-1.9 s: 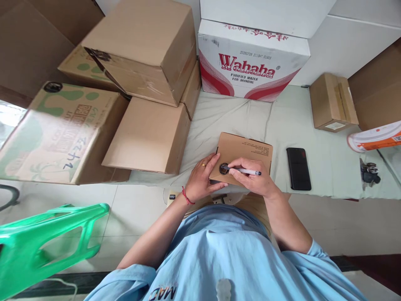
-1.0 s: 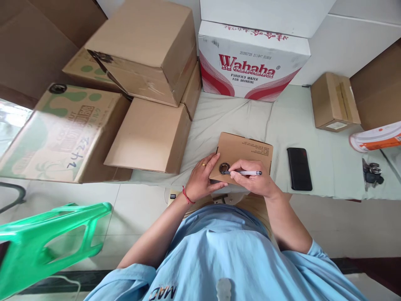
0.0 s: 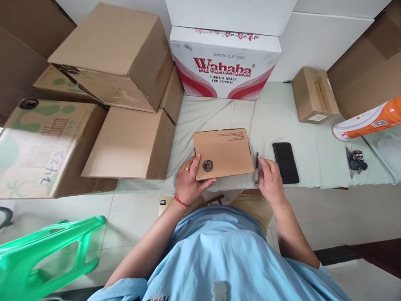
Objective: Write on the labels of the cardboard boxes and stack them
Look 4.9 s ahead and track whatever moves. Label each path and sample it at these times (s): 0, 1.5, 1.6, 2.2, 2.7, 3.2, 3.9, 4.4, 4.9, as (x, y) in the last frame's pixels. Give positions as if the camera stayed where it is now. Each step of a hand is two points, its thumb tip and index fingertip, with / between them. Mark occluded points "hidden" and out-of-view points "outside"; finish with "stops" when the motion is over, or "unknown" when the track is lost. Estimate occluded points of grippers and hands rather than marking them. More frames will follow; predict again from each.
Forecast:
flat brown cardboard box: (223, 154) (233, 150) (233, 149) (233, 150) (219, 152) (226, 152) (227, 153) (192, 182) (105, 137)
black smartphone: (286, 162) (203, 176) (201, 177) (202, 177) (233, 166) (284, 163) stops
left hand: (216, 178)/(200, 153) (212, 176)/(204, 157) (210, 176)/(205, 161) (209, 176)/(207, 162) (215, 179)/(202, 155) (215, 178)/(203, 155) (200, 155)/(202, 151) (154, 187)/(152, 170) (76, 197)/(119, 193)
right hand: (262, 173)/(256, 157) (207, 191)/(225, 169) (204, 192)/(221, 169) (205, 191)/(223, 170) (225, 181)/(248, 164) (272, 171)/(293, 164) (248, 163)/(249, 160) (258, 174)/(252, 167) (278, 172)/(271, 169)

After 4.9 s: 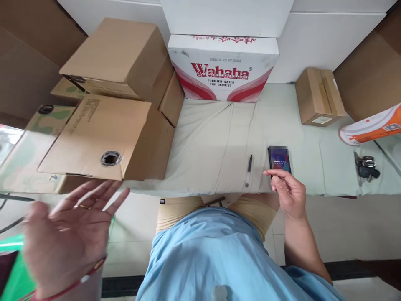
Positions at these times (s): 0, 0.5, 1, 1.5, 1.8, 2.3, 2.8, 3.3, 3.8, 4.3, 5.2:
pen with black tip: (249, 171) (249, 171) (248, 168) (321, 161) stops
small taped cardboard box: (319, 97) (319, 97) (319, 97) (319, 97) (319, 97) (289, 115) (256, 136) (219, 158) (230, 158) (231, 160) (220, 165)
left hand: (73, 195)/(115, 192) (187, 173)/(188, 175) (185, 169)/(187, 170) (187, 167)/(189, 167) (187, 167)/(189, 167) (186, 167)/(188, 168) (187, 168)/(189, 169) (185, 168)/(186, 163) (188, 182)/(190, 168) (191, 188)/(193, 174) (185, 179)/(187, 183)
right hand: (273, 177)/(267, 174) (297, 169)/(295, 169) (247, 171)/(248, 178) (320, 167)/(320, 170) (321, 144)/(344, 137) unknown

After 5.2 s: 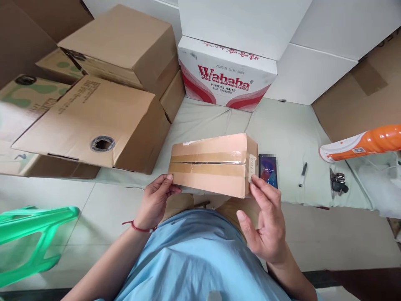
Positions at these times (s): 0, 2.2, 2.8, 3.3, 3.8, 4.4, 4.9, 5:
pen with black tip: (303, 175) (303, 175) (303, 175) (302, 173) (307, 172) (232, 138) (223, 133) (222, 134)
small taped cardboard box: (213, 166) (208, 185) stops
left hand: (176, 175)/(176, 181) (180, 165)/(181, 148) (214, 179)/(200, 148) (205, 184)/(209, 176) (213, 181)/(213, 161) (217, 182)/(215, 163) (215, 183)/(217, 170) (215, 183)/(217, 172)
right hand: (241, 211)/(253, 186) (248, 229)/(250, 205) (229, 211)/(225, 202) (299, 166)/(304, 166) (304, 166)/(311, 162) (218, 131)/(220, 129) (210, 133)/(209, 137) (210, 133)/(209, 138)

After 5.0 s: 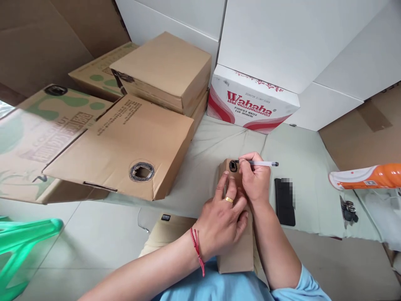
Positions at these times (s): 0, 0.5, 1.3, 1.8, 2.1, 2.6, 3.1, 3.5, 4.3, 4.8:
pen with black tip: (257, 163) (253, 164) (255, 166) (256, 170) (256, 174) (256, 174) (272, 195) stops
small taped cardboard box: (235, 215) (234, 214) (235, 213) (235, 214) (235, 213) (235, 212) (237, 202) (242, 199) (247, 192) (247, 192)
left hand: (242, 212)/(243, 198) (243, 212)/(244, 197) (243, 211)/(242, 197) (244, 211)/(242, 195) (244, 211)/(242, 196) (244, 210)/(242, 197) (240, 196)/(242, 176) (236, 256)/(245, 222) (245, 240)/(252, 216) (245, 243)/(250, 216)
right hand: (242, 159)/(239, 163) (238, 161)/(237, 166) (243, 159)/(242, 163) (245, 163)/(245, 169) (241, 166)/(242, 173) (240, 166)/(240, 173) (267, 187)/(263, 180) (283, 203)/(301, 198) (274, 203)/(291, 199) (274, 201)/(292, 192)

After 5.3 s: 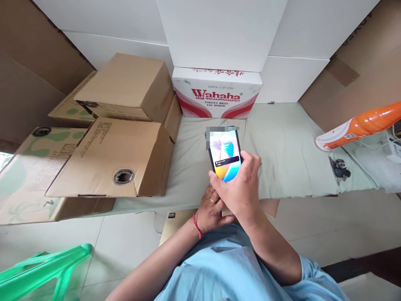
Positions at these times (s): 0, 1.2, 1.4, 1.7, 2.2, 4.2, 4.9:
flat brown cardboard box: (110, 159) (110, 159) (110, 159) (110, 159) (110, 159) (110, 159) (120, 156)
black smartphone: (225, 156) (270, 177) (273, 179) stops
small taped cardboard box: hidden (229, 175) (225, 173) (226, 173) (224, 175) (301, 114) (301, 114)
left hand: (237, 217)/(235, 194) (237, 215)/(232, 192) (231, 215)/(212, 184) (230, 222)/(233, 198) (241, 212)/(247, 195) (173, 206)/(171, 208) (35, 199)/(65, 180)
right hand: (215, 170)/(237, 151) (260, 182)/(275, 170) (243, 202)/(250, 171) (241, 193)/(240, 171) (244, 204)/(244, 179) (307, 160)/(314, 153) (200, 189)/(192, 172)

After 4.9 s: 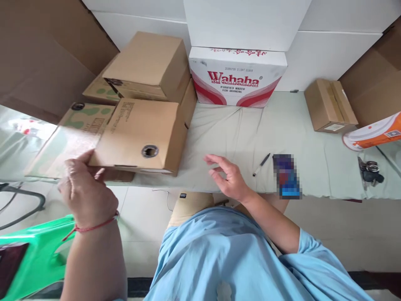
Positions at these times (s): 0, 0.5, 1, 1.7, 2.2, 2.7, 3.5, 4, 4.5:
flat brown cardboard box: (138, 135) (221, 151) (228, 155) (244, 156) (224, 159) (224, 159) (227, 152) (222, 156) (223, 161)
left hand: (70, 163)/(93, 151) (203, 207)/(206, 188) (195, 172)/(193, 161) (207, 207)/(219, 194) (210, 222)/(229, 206) (238, 212)/(247, 208) (203, 178)/(202, 162) (194, 185)/(196, 173) (202, 194)/(205, 181)
right hand: (208, 173)/(202, 156) (243, 171)/(246, 151) (258, 176)/(258, 171) (252, 181)/(248, 169) unknown

